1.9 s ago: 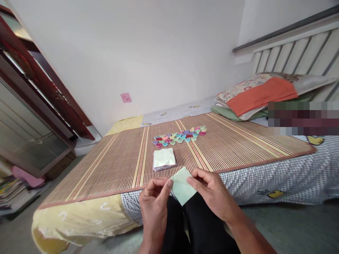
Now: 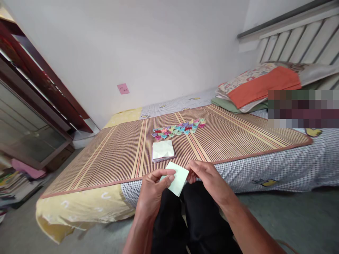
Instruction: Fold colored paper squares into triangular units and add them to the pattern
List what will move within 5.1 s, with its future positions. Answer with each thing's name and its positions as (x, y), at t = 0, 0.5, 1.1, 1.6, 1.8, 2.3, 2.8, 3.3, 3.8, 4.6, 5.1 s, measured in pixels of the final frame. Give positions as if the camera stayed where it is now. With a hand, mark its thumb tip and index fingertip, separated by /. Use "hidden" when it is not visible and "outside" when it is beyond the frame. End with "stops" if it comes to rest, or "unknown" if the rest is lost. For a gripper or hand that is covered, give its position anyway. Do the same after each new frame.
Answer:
light green folded paper: (176, 179) (178, 183) (183, 188) (172, 181) (173, 182) (178, 184) (179, 188) (181, 189) (182, 192) (184, 196) (184, 194)
left hand: (177, 175)/(174, 173) (179, 179)/(179, 177) (179, 180)/(181, 179) (168, 170)/(172, 171) (169, 170)/(174, 174) (178, 178)/(179, 181) (185, 180)/(180, 186) (184, 180)/(181, 189) (186, 185)/(181, 194) (189, 188)/(184, 197) (189, 191)/(178, 197)
right hand: (187, 161)/(185, 178) (181, 171)/(186, 181) (182, 165)/(181, 173) (182, 180)/(176, 176) (181, 181)/(177, 183) (186, 171)/(190, 181) (186, 172)/(186, 176) (186, 175)/(188, 179) (185, 179)/(188, 180) (184, 183)/(190, 188) (185, 181)/(191, 187)

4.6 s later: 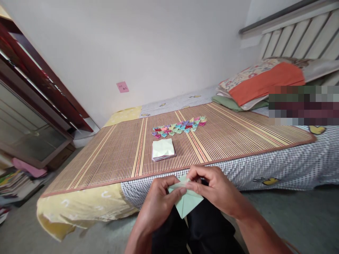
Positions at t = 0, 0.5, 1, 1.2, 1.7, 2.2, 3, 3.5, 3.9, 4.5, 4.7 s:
light green folded paper: (185, 196) (184, 194) (182, 192) (182, 191) (182, 191) (183, 188) (186, 195) (182, 185) (182, 186) (185, 188) (185, 188)
left hand: (190, 187)/(184, 196) (189, 190)/(179, 197) (188, 188)/(174, 192) (184, 183)/(173, 189) (183, 182)/(173, 189) (182, 180)/(174, 168) (191, 186)/(180, 194) (181, 174)/(177, 183) (185, 176)/(178, 188) (189, 179)/(183, 191) (190, 179)/(183, 192)
right hand: (184, 182)/(190, 187) (185, 180)/(192, 187) (185, 178)/(194, 187) (186, 177)/(196, 186) (185, 178)/(194, 185) (187, 175)/(191, 176) (185, 182)/(186, 179) (182, 179)/(194, 189) (190, 173)/(189, 176) (190, 173)/(185, 177) (190, 174)/(184, 173)

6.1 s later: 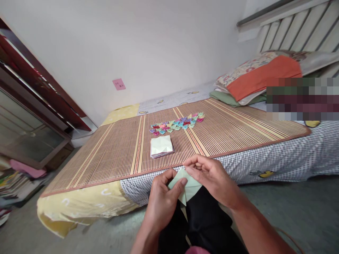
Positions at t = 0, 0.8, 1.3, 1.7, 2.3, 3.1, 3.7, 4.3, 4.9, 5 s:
light green folded paper: (185, 186) (187, 178) (186, 189) (180, 179) (180, 170) (184, 169) (182, 180) (179, 174) stops
left hand: (187, 176)/(181, 189) (182, 172)/(184, 182) (191, 180)/(182, 187) (182, 173)/(181, 173) (180, 171)/(176, 176) (186, 172)/(184, 172) (187, 186)/(180, 182) (180, 179)/(176, 180) (183, 180)/(181, 184) (183, 180)/(182, 184)
right hand: (185, 169)/(184, 169) (191, 161)/(193, 170) (183, 169)/(187, 178) (182, 171)/(190, 179) (196, 157)/(187, 154) (187, 168)/(190, 175) (185, 177)/(188, 186) (183, 174)/(191, 185) (184, 173)/(189, 182) (183, 173)/(190, 182)

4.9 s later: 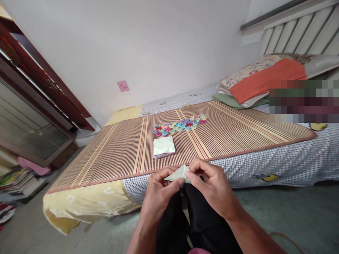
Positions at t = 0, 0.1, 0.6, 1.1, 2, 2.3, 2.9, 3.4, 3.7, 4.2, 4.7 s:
light green folded paper: (181, 175) (181, 175) (187, 182) (185, 180) (185, 182) (184, 179) (184, 179) (184, 178) (184, 178) (186, 176) (187, 173)
left hand: (186, 178)/(184, 182) (186, 178)/(185, 182) (189, 182)/(190, 187) (187, 178)/(189, 187) (190, 183)/(187, 190) (186, 181)/(183, 185) (185, 179)/(182, 174) (186, 178)/(181, 171) (186, 179)/(181, 173) (188, 179)/(179, 178) (179, 172)/(182, 181)
right hand: (186, 171)/(192, 180) (186, 172)/(193, 180) (186, 175)/(192, 178) (189, 174)/(195, 177) (188, 177)/(194, 184) (186, 174)/(189, 180) (185, 173)/(191, 181) (188, 172)/(193, 181) (186, 172)/(191, 180) (190, 170)/(195, 176) (192, 166)/(197, 171)

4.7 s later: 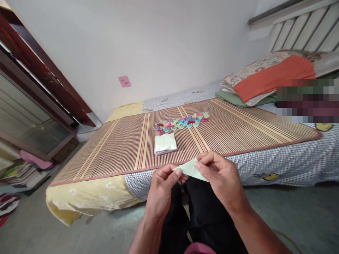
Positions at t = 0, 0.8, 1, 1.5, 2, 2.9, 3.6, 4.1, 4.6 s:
light green folded paper: (191, 169) (188, 173) (187, 173) (179, 168) (180, 166) (184, 178) (189, 181) (181, 168) (183, 169)
left hand: (183, 168)/(185, 177) (196, 177)/(185, 183) (197, 177)/(184, 182) (183, 167)/(180, 174) (181, 167)/(179, 169) (194, 176)/(188, 184) (183, 173)/(178, 174) (182, 167)/(180, 168) (184, 167)/(182, 163)
right hand: (196, 162)/(201, 168) (190, 166)/(196, 173) (190, 167)/(195, 173) (184, 170)/(187, 168) (181, 170)/(183, 174) (183, 168)/(186, 175) (184, 168)/(190, 176) (190, 168)/(186, 160) (187, 172)/(183, 166)

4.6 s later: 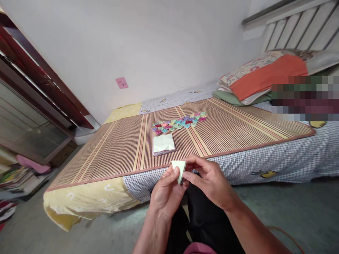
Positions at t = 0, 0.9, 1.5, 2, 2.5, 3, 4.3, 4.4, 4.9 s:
light green folded paper: (179, 170) (183, 171) (188, 174) (187, 176) (183, 171) (181, 174) (170, 166) (171, 167) (180, 173)
left hand: (180, 168)/(179, 164) (178, 164)/(178, 172) (179, 166)/(180, 172) (178, 164)/(180, 177) (187, 173)/(192, 170) (188, 172)/(189, 173) (168, 160)/(169, 155) (169, 161)/(171, 156) (172, 168)/(174, 180)
right hand: (183, 173)/(179, 167) (187, 169)/(179, 167) (188, 167)/(179, 168) (188, 170)/(182, 171) (188, 168)/(182, 170) (186, 169)/(177, 171) (172, 171)/(176, 177) (172, 172)/(176, 180) (186, 173)/(190, 180)

